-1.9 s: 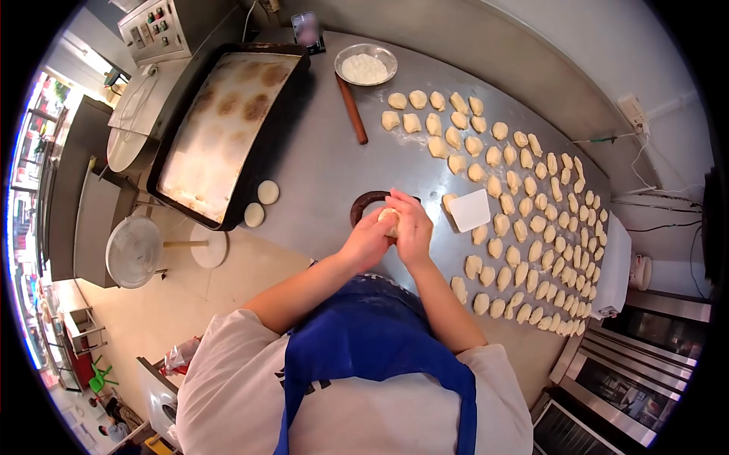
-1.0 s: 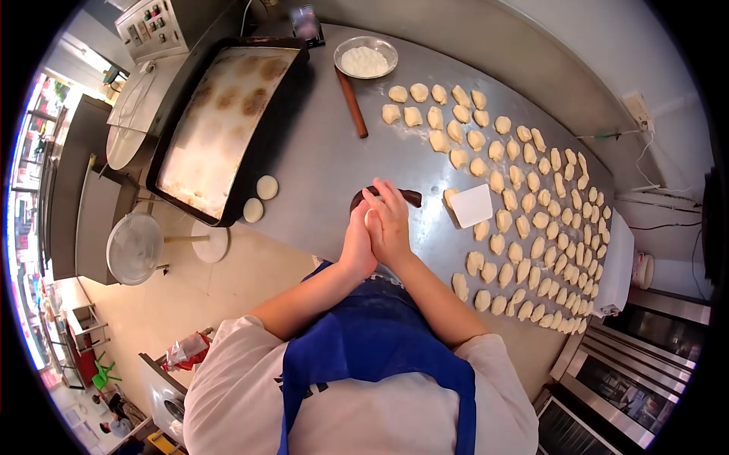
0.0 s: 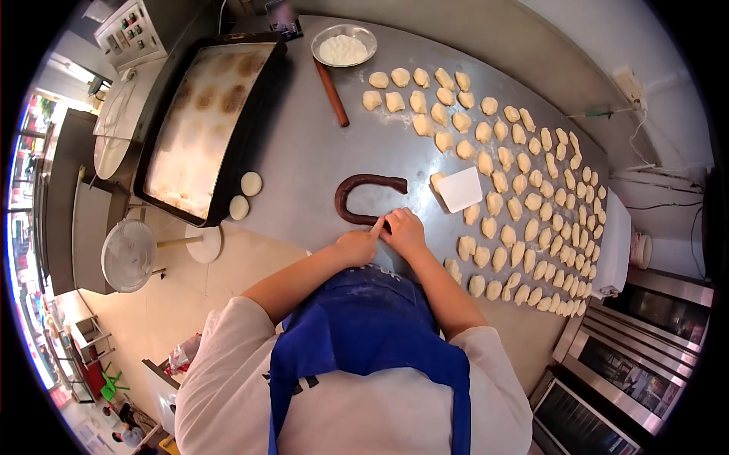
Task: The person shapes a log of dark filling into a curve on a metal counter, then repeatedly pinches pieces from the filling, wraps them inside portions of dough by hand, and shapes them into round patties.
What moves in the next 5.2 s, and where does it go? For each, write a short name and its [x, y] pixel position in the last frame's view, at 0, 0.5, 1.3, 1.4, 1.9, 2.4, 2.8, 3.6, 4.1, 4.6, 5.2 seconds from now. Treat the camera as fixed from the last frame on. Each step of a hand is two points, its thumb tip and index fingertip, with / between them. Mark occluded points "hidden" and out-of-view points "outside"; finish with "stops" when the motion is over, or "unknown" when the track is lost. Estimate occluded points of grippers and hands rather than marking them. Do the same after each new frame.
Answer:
pale dough portion: [361, 230] [364, 226] [367, 225] [370, 223] [358, 216] [339, 221] [362, 223] [345, 206] [349, 202] [352, 199] [331, 194]
small piece of dark filling: hidden [407, 219] [412, 206] [405, 208] [364, 215] [343, 222] [364, 230] hidden hidden hidden hidden
left hand: [375, 253]/[379, 217] [376, 226]/[378, 220] [370, 211]/[382, 217] [372, 210]/[385, 215] [362, 208]/[369, 203] [341, 213]/[345, 208] [366, 219]/[375, 207] [339, 197]/[352, 176] [351, 181]/[363, 170] [336, 174]/[361, 174] [307, 176]/[342, 172]
right hand: [384, 228]/[389, 222] [412, 203]/[404, 216] [421, 194]/[410, 206] [409, 202]/[400, 204] [369, 224]/[372, 214] [371, 227]/[370, 217] [369, 211]/[355, 206] [346, 196]/[335, 192] [362, 171]/[349, 170] [348, 186]/[340, 167] [324, 190]/[322, 180]

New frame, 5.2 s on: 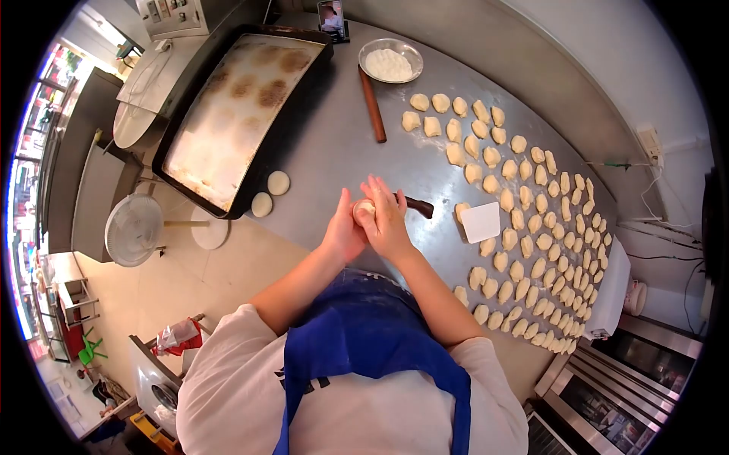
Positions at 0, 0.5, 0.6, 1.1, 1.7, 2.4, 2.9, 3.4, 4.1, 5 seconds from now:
pale dough portion: [366, 210] [348, 224] [344, 224] [325, 223] [325, 225] [291, 157] stops
pale dough portion: [410, 121] [410, 121] [410, 121] [410, 121] [410, 121] [410, 121] [415, 124] [359, 206] [402, 236] [391, 227]
left hand: [346, 190]/[380, 191] [350, 221]/[355, 212] [346, 229]/[336, 207] [350, 202]/[332, 172] [330, 227]/[321, 213] [304, 173]/[290, 153] [334, 229]/[333, 214] [356, 192]/[371, 189] [401, 225]/[414, 218] [380, 199]/[407, 205]
right hand: [364, 208]/[361, 196] [363, 222]/[369, 197] [380, 220]/[385, 196] [411, 229]/[416, 213] [404, 227]/[410, 210] [408, 171]/[417, 159] [412, 128]/[417, 113] [363, 201]/[367, 181] [410, 230]/[401, 214] [398, 218]/[392, 202]

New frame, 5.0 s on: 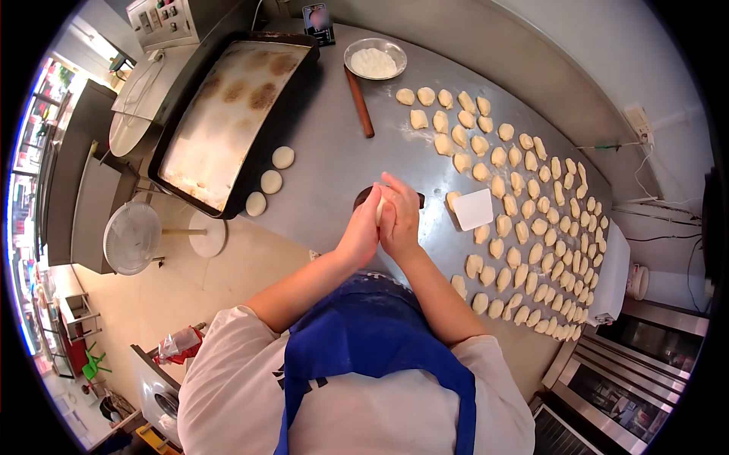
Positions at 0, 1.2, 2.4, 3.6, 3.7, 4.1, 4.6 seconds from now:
pale dough portion: [380, 212] hidden [379, 232] [384, 235] [375, 230] [362, 221] [382, 218]
small piece of dark filling: hidden hidden [421, 226] [399, 228] [417, 222] [407, 221] [390, 219]
left hand: [368, 185]/[395, 191] [368, 257]/[385, 228] [380, 219]/[390, 221] [382, 216]/[393, 223] [371, 213]/[383, 219] [361, 207]/[371, 207] [387, 214]/[394, 210]
right hand: [386, 201]/[379, 186] [391, 239]/[397, 237] [430, 210]/[414, 219] [404, 218]/[399, 218] [423, 207]/[413, 213] [415, 198]/[408, 213] [387, 228]/[394, 206]

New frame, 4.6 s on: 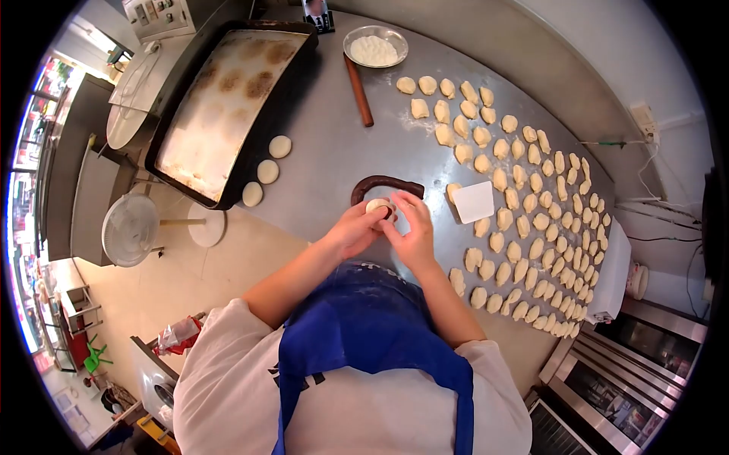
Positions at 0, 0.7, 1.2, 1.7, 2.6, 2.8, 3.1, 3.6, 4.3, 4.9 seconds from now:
pale dough portion: [378, 210] [352, 223] [355, 219] [367, 220] [377, 193] [376, 196] hidden hidden hidden hidden
small piece of dark filling: [387, 212] [355, 218] hidden hidden hidden hidden hidden hidden hidden hidden
small piece of dark filling: hidden hidden [411, 213] [375, 211] hidden hidden hidden hidden hidden hidden
left hand: [384, 206]/[392, 202] [353, 208]/[360, 209] [355, 205]/[368, 205] [369, 201]/[383, 202] [378, 195]/[388, 180] [374, 192]/[389, 181] [352, 176]/[385, 172] [381, 195]/[394, 187] [373, 186]/[387, 184] [341, 198]/[357, 194]
right hand: [384, 221]/[391, 198] [381, 229]/[384, 219] [419, 201]/[408, 204] [376, 216]/[378, 195] [384, 192]/[380, 178] [386, 190]/[372, 183] [381, 187]/[373, 198] [388, 189]/[374, 175] [368, 195]/[366, 170] [345, 208]/[346, 178]

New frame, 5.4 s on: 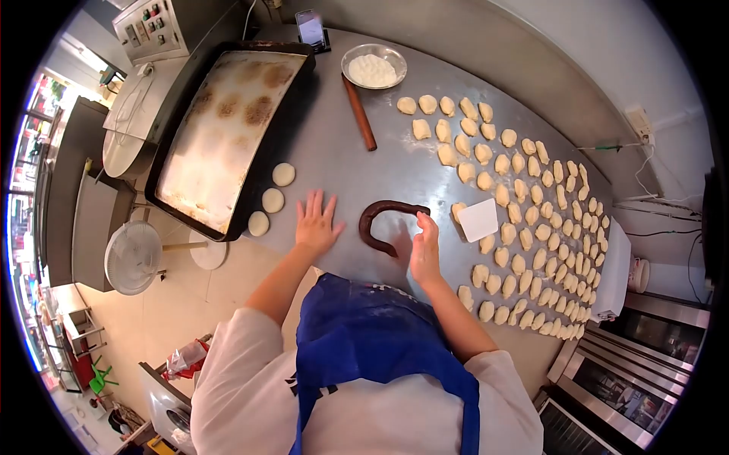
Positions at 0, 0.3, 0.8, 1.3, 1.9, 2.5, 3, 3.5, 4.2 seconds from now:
pale dough portion: hidden [315, 237] [310, 208] [307, 181] [291, 151] stops
pale dough portion: [421, 130] [421, 130] [421, 130] [421, 130] [419, 126] [368, 205] [411, 247] [392, 246] [363, 244]
left hand: [342, 225]/[333, 198] [333, 215]/[318, 188] [332, 228]/[321, 207] [303, 180]/[297, 177] [338, 222]/[336, 212] [361, 198]/[378, 201] [412, 242]/[424, 232] [389, 237]/[409, 235] [354, 223]/[381, 219]
right hand: [414, 233]/[421, 212] [416, 237]/[421, 215] [410, 240]/[414, 222] [390, 228]/[396, 212] [417, 127]/[424, 120] [369, 215]/[375, 200] [422, 233]/[411, 226] [395, 243]/[387, 240] [370, 235]/[361, 223]

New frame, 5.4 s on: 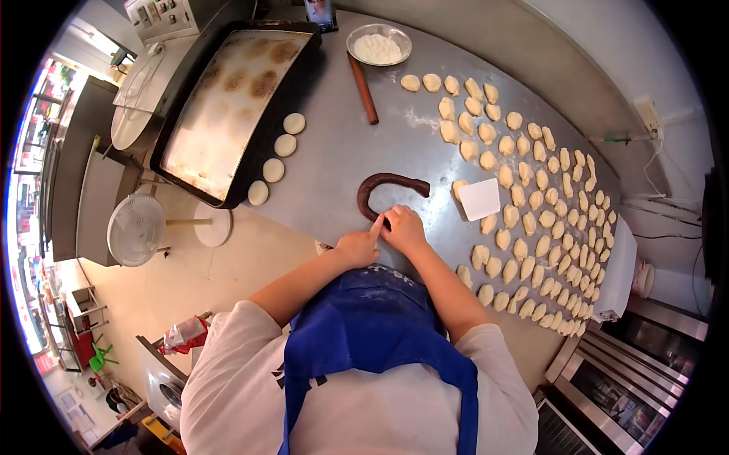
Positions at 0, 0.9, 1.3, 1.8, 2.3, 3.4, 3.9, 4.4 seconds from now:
pale dough portion: hidden [370, 212] [363, 211] [344, 229] [353, 228] [356, 215] [363, 214] [371, 200]
small piece of dark filling: hidden hidden hidden [346, 230] [359, 225] [408, 204] [391, 202] [373, 200]
left hand: [375, 252]/[381, 215] [373, 205]/[379, 201] [370, 205]/[380, 204] [347, 220]/[352, 219] [349, 209]/[362, 212] [352, 203]/[365, 202] [363, 200]/[379, 204] [373, 197]/[382, 188]
right hand: [382, 224]/[388, 220] [423, 198]/[420, 202] [368, 216]/[370, 193] [364, 222]/[366, 217] [358, 227]/[364, 217] [416, 178]/[405, 199] [400, 195]/[390, 193] [381, 212]/[383, 204]

